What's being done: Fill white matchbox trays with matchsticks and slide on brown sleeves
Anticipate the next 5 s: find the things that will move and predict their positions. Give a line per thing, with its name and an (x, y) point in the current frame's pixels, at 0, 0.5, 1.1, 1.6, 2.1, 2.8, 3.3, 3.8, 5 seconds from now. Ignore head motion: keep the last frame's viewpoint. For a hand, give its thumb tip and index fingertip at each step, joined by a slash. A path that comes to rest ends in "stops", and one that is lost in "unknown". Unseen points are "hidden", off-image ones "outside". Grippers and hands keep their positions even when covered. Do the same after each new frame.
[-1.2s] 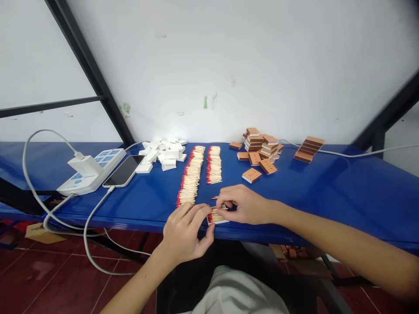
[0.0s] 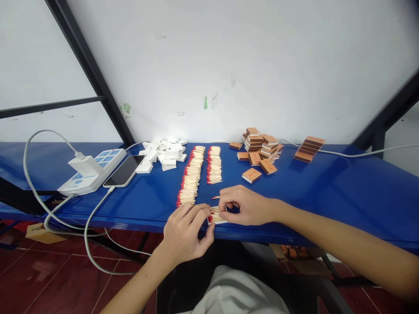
right hand: (223, 215)/(226, 217) (221, 213)/(225, 215) (225, 214)/(223, 208) (225, 198)/(221, 199) (223, 196)/(224, 198) (220, 201)/(224, 204) (216, 212)/(221, 213) (221, 213)/(219, 216) (221, 204)/(219, 205)

